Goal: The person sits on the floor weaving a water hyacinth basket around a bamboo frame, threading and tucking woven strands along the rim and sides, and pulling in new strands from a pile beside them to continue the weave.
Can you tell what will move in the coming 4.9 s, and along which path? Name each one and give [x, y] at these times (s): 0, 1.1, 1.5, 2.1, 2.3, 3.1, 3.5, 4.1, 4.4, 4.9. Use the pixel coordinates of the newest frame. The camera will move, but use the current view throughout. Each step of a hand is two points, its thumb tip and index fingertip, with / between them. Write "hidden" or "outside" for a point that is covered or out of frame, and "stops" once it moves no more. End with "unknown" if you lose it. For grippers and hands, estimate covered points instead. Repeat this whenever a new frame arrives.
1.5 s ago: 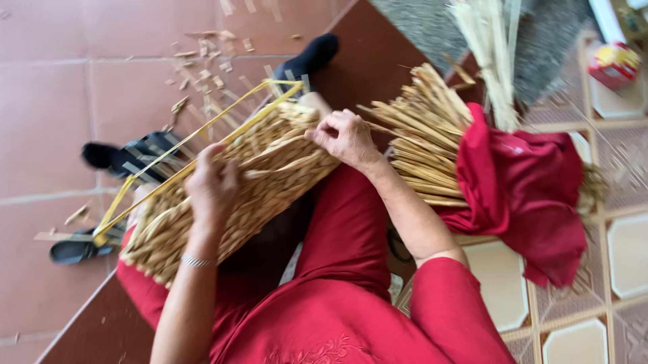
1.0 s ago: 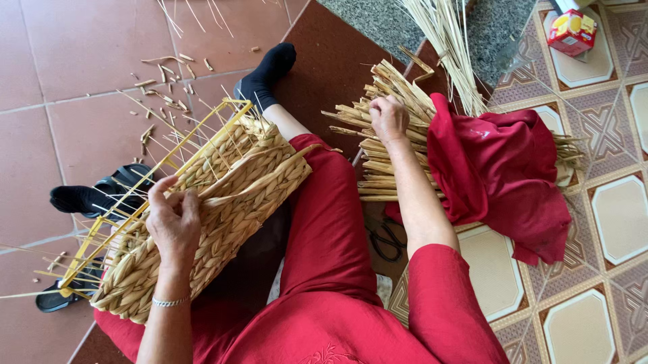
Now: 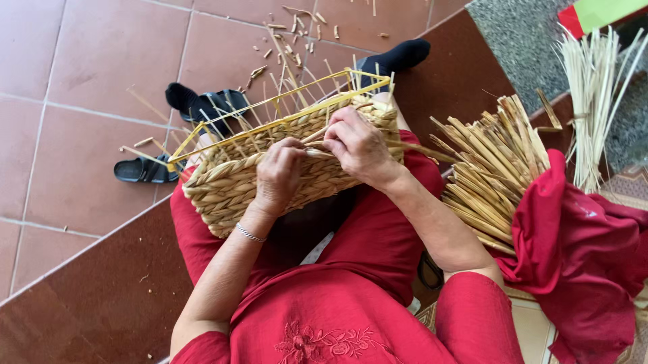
dried water hyacinth strand: [390, 145] [380, 134] [386, 139] [390, 111] [391, 110] [388, 121] [398, 117] [402, 114] [407, 115] [423, 113]
left hand: [300, 153]/[299, 153] [309, 135]/[313, 121] [325, 121]/[320, 123] [333, 144]/[326, 132] [324, 136]/[321, 121] [317, 124]/[312, 107] [318, 128]/[312, 99] [324, 128]/[328, 118] [328, 138]/[341, 119] [339, 136]/[341, 116]
right hand: [323, 141]/[331, 138] [348, 138]/[362, 130] [347, 161]/[353, 154] [341, 103]/[349, 106] [345, 119]/[353, 114] [375, 125]/[393, 122] [374, 134]/[385, 121] [362, 161]/[362, 144] [357, 126]/[354, 119] [358, 118]/[358, 117]

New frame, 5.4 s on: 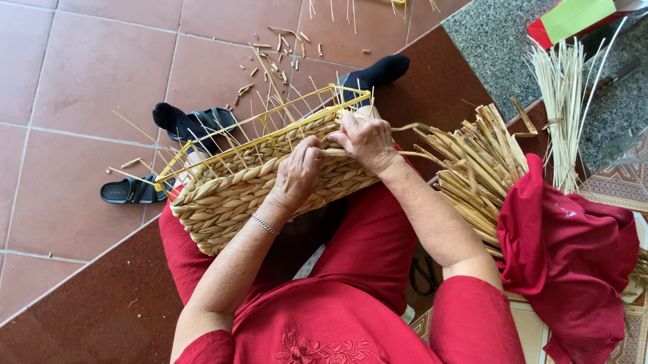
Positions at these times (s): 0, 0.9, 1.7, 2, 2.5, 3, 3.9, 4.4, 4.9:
woven basket with yellow frame: [275, 173] [282, 172] [271, 159] [278, 157] [274, 175] [246, 186] [259, 177] stops
dried water hyacinth strand: hidden hidden hidden hidden hidden [463, 179] [422, 168] [413, 153] [422, 156]
left hand: [324, 158]/[320, 154] [186, 204]/[168, 193] [158, 153]/[161, 161] [189, 139]/[188, 121] [199, 162]/[200, 159] [178, 170]/[174, 167] [305, 153]/[301, 141] [302, 173]/[304, 170] [306, 142]/[303, 124]
right hand: [327, 137]/[345, 131] [364, 126]/[386, 132] [369, 132]/[383, 144] [370, 131]/[384, 143] [365, 149]/[382, 157] [439, 149]/[441, 154] [346, 146]/[353, 147] [315, 157]/[326, 154] [333, 173]/[345, 164]

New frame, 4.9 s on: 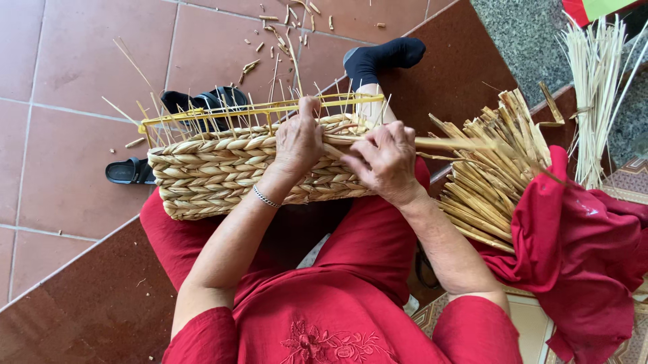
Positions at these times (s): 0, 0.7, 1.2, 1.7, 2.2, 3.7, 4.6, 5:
dried water hyacinth strand: [440, 144] [454, 147] [425, 163] [439, 176] [443, 180] [475, 146] [471, 161] [473, 158]
left hand: [317, 124]/[314, 105] [323, 141]/[339, 133] [345, 132]/[338, 117] [333, 135]/[331, 135] [337, 127]/[343, 118] [343, 136]/[344, 135] [353, 124]/[362, 119] [362, 139]/[374, 126]
right hand: [344, 159]/[358, 150] [360, 108]/[362, 106] [375, 101]/[383, 105] [348, 134]/[366, 132] [367, 161]/[381, 145] [360, 132]/[381, 125] [372, 155]/[378, 150] [374, 131]/[379, 126]

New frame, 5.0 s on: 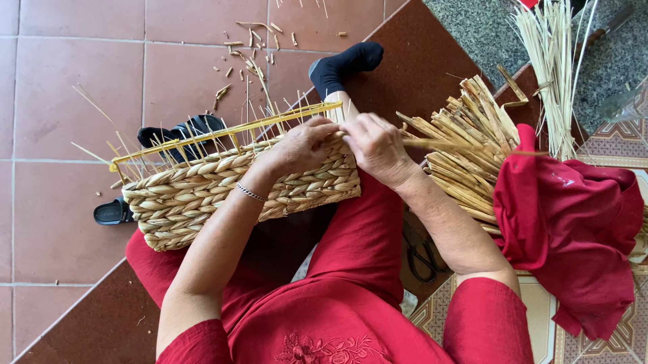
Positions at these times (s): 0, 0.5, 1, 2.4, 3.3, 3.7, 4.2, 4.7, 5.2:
dried water hyacinth strand: [440, 145] [460, 167] [431, 177] [402, 181] hidden hidden hidden hidden hidden
dried water hyacinth strand: hidden hidden hidden [446, 113] [426, 151] [431, 148] [431, 60] [333, 50] [263, 89]
left hand: [333, 144]/[343, 129] [338, 137]/[332, 126] [329, 135]/[319, 135] [326, 142]/[323, 139] [327, 133]/[321, 134] [328, 133]/[329, 109] [339, 133]/[337, 131] [336, 141]/[332, 133] [329, 149]/[329, 124]
right hand: [342, 134]/[346, 129] [342, 127]/[345, 122] [343, 142]/[353, 142] [414, 89]/[415, 89] [339, 140]/[349, 131] [351, 158]/[362, 140] [366, 110]/[371, 100] [345, 119]/[350, 112] [348, 111]/[360, 110]

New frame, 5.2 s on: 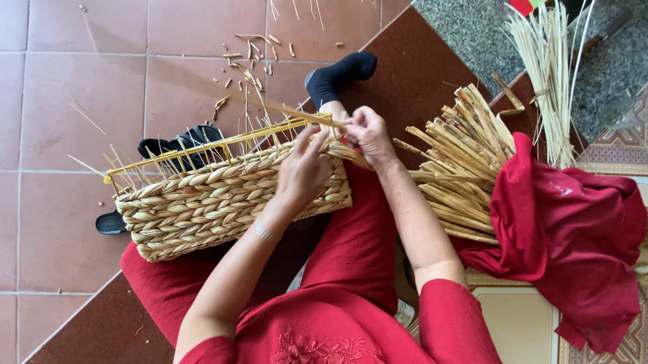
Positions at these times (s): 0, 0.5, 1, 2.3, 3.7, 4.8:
woven basket with yellow frame: [233, 190] [235, 190] [235, 189] [232, 189] [273, 202] [259, 220]
dried water hyacinth strand: [258, 101] [271, 112] [337, 118] [440, 140] hidden hidden
left hand: [323, 159]/[323, 134] [226, 208]/[234, 200] [230, 207]/[235, 203] [340, 134]/[326, 147] [182, 200]/[185, 207] [231, 231]/[209, 232]
right hand: [342, 121]/[355, 120] [349, 116]/[344, 127] [382, 118]/[369, 131] [356, 125]/[364, 128] [336, 179]/[352, 181] [232, 209]/[233, 203]

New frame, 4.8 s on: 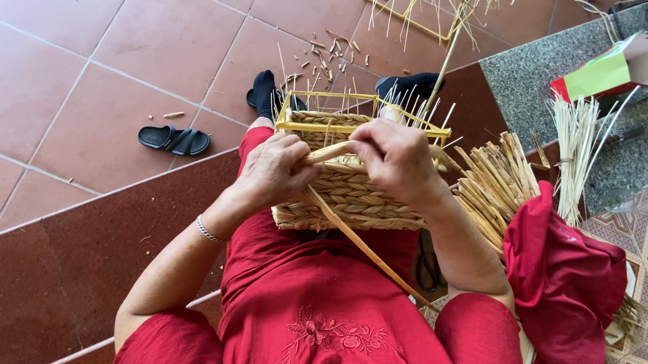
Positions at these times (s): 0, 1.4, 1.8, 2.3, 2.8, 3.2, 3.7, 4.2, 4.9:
left hand: [315, 171]/[298, 165] [297, 171]/[295, 166] [311, 161]/[307, 155] [314, 159]/[304, 134] [305, 155]/[310, 139] [327, 169]/[334, 142] [323, 175]/[328, 156] [322, 164]/[320, 160] [324, 160]/[323, 152]
right hand: [351, 143]/[355, 138] [340, 193]/[364, 191] [344, 188]/[362, 191] [325, 199]/[311, 177] [343, 160]/[354, 155] [348, 161]/[347, 150] [348, 161]/[354, 160] [342, 174]/[362, 178] [380, 206]/[398, 195]

